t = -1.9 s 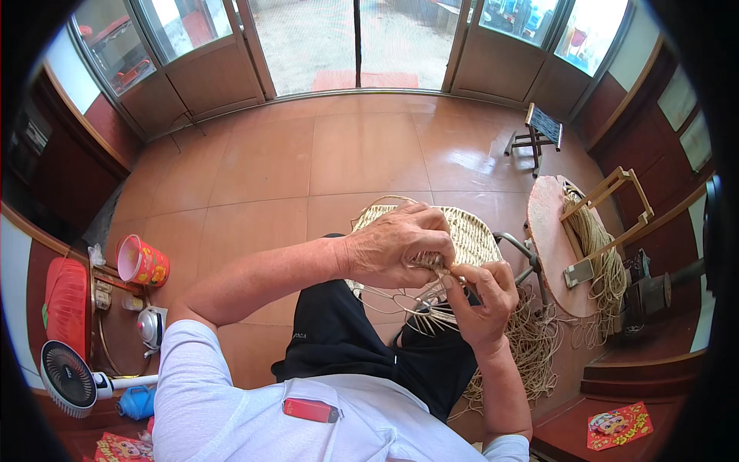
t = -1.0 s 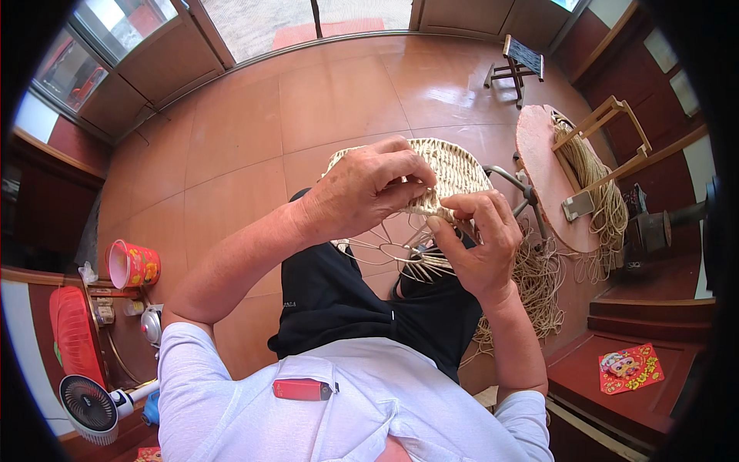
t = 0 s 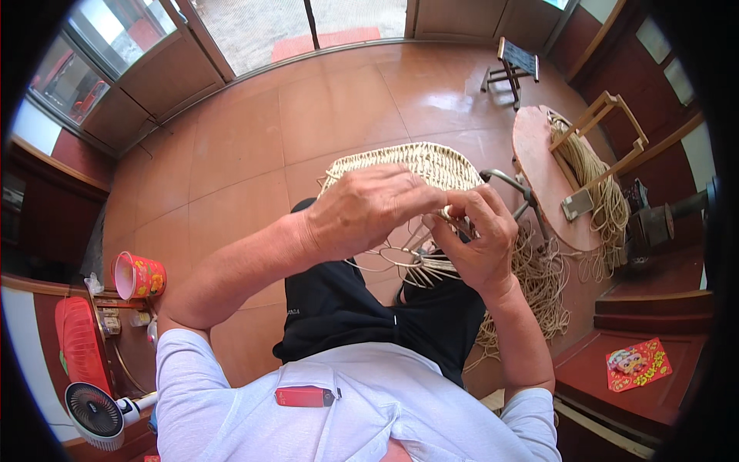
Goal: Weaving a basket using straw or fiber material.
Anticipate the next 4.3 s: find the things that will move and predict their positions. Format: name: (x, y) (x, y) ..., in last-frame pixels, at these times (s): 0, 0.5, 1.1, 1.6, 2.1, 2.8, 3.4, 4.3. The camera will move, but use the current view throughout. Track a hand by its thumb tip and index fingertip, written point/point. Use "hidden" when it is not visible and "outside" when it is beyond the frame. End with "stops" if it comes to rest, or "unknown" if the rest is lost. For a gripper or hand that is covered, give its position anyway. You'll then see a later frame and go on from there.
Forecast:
woven straw basket with wire frame: (406, 210) (389, 208) (386, 206) (381, 205) (385, 210) (385, 205) (387, 204) (395, 204)
straw weaving strand: (445, 211) (373, 167) (378, 154) (391, 132) (417, 146) (422, 149) (418, 146) (382, 114)
left hand: (416, 208)/(434, 203) (411, 226)/(412, 199) (423, 186)/(436, 177) (416, 176)/(430, 167) (414, 202)/(408, 188) (434, 197)/(425, 187) (423, 191)/(417, 183) (394, 233)/(400, 220)
right hand: (433, 216)/(443, 201) (432, 190)/(434, 180) (437, 185)/(440, 174) (432, 176)/(436, 167) (436, 177)/(437, 168) (440, 179)/(440, 172) (432, 175)/(438, 167) (429, 172)/(436, 168)

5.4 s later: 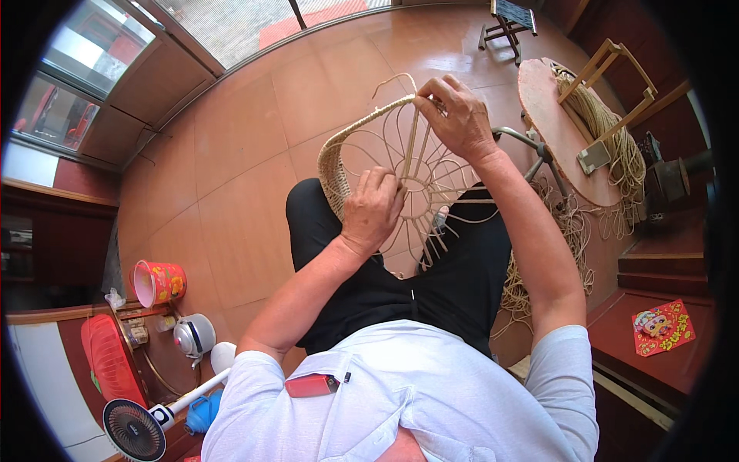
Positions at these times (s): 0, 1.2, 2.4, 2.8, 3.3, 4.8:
woven straw basket with wire frame: (406, 182) (415, 176) (418, 167) (417, 168) (412, 176) (415, 179)
straw weaving strand: (406, 83) (396, 224) (419, 208) (414, 205) (399, 184) (400, 195)
left hand: (405, 193)/(400, 190) (383, 252)/(364, 287) (415, 196)/(417, 177) (416, 192)/(422, 209) (385, 173)/(394, 198) (384, 197)/(392, 221)
right hand: (417, 100)/(426, 98) (417, 184)/(416, 176) (429, 192)/(416, 172) (435, 190)/(421, 176) (413, 184)/(418, 178) (421, 186)/(421, 177)

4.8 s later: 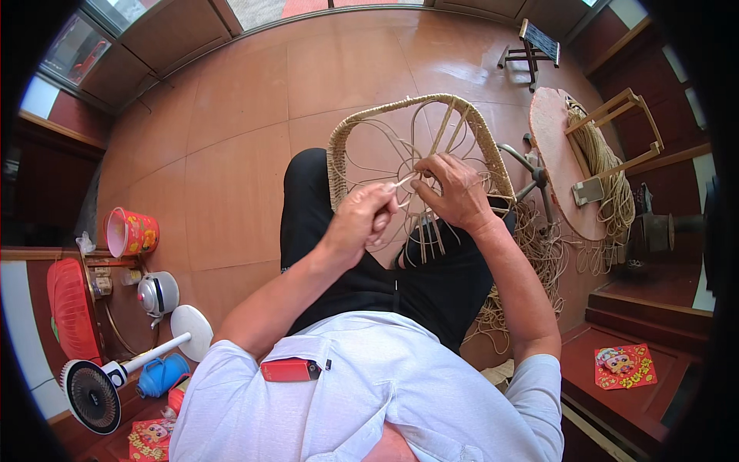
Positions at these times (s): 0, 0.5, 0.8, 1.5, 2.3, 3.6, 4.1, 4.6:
straw weaving strand: (402, 182) (410, 124) (416, 186) (387, 155) (407, 184) (382, 121) (378, 126) (390, 140)
left hand: (386, 181)/(389, 207) (401, 154)/(409, 180) (410, 204)/(409, 181) (360, 140)/(367, 172) (403, 191)/(411, 185) (402, 143)/(398, 133) (400, 180)/(389, 183) (415, 185)/(404, 183)
right hand: (422, 179)/(424, 170) (419, 169)/(423, 166) (425, 172)/(423, 167) (413, 174)/(423, 170) (418, 172)/(423, 171) stops

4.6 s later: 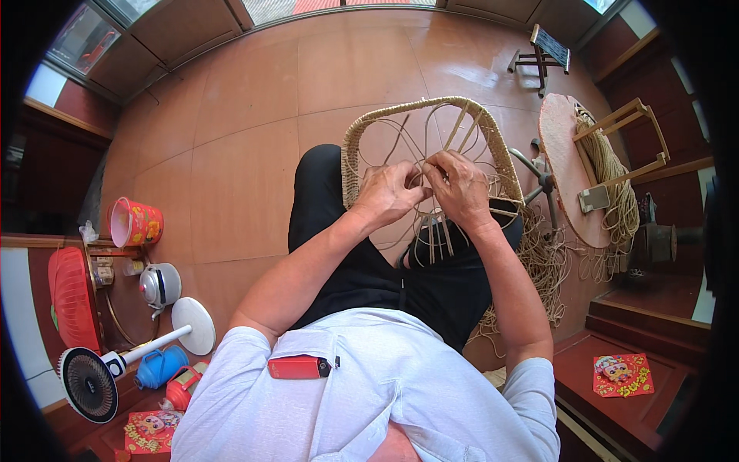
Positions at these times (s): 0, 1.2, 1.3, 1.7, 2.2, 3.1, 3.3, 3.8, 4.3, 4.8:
woven straw basket with wire frame: (430, 173) (429, 172) (429, 173) (429, 171) (429, 169) (429, 172) (433, 167) (422, 159) (420, 175) (416, 174)
straw weaving strand: (398, 139) (340, 145) (344, 146) (345, 163) (335, 189) (390, 141) (387, 130) (412, 94) (407, 114) (409, 114)
left hand: (423, 185)/(411, 182) (402, 175)/(409, 157) (407, 177)/(413, 159) (407, 171)/(409, 167) (419, 181)/(411, 178) (378, 129)/(376, 141) (361, 109)/(354, 117) (411, 67)/(399, 67) (410, 87)/(398, 89) (415, 85)/(400, 85)

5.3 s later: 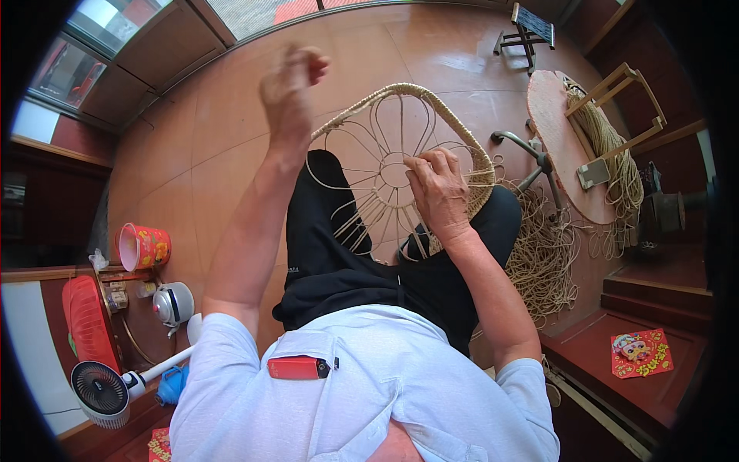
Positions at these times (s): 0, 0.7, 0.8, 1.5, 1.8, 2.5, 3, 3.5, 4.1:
straw weaving strand: (401, 121) (395, 185) (394, 174) (373, 165) (353, 140) (395, 105) (461, 124) (469, 85) (457, 64)
left hand: (320, 51)/(336, 68) (394, 177)/(389, 169) (396, 169)/(392, 164) (395, 128)/(399, 127) (401, 78)/(407, 77) (407, 134)/(404, 138) (423, 112)/(416, 101) (437, 93)/(428, 86) (429, 90)/(421, 87)
right hand: (411, 173)/(409, 161) (413, 173)/(411, 162) (410, 174)/(411, 163) (410, 174)/(415, 157) (406, 170)/(410, 161) (404, 168)/(407, 166) (405, 175)/(408, 173) (408, 182)/(411, 178) (409, 184)/(413, 177)

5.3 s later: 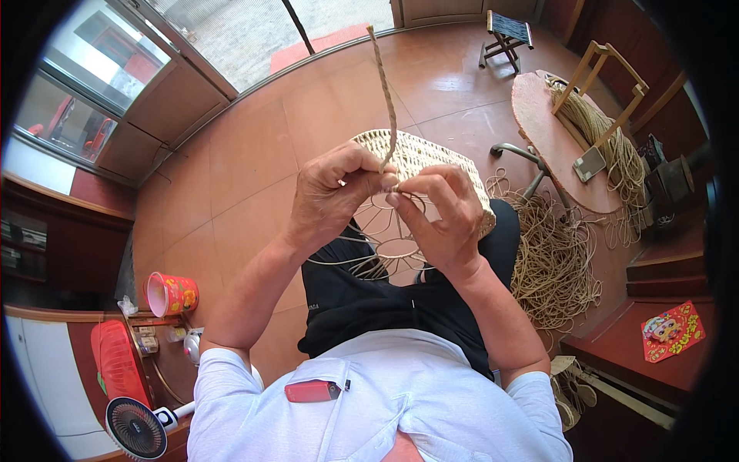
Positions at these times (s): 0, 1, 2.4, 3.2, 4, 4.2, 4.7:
woven straw basket with wire frame: (404, 202) (398, 206) (378, 212) (379, 215) (380, 200) stops
straw weaving strand: (387, 102) (375, 119) (428, 144) (429, 127) (421, 113) (422, 113) (420, 120)
left hand: (387, 177)/(380, 178) (399, 186)/(387, 185) (408, 209)/(408, 185) (423, 205)/(425, 186) (425, 179)/(437, 164) (423, 168)/(434, 158) (427, 169)/(431, 156)
right hand: (395, 196)/(407, 187) (402, 219)/(408, 202) (419, 202)/(425, 192) (445, 190)/(449, 178) (437, 169)/(436, 164) (437, 165)/(436, 161) (437, 162)/(436, 159)

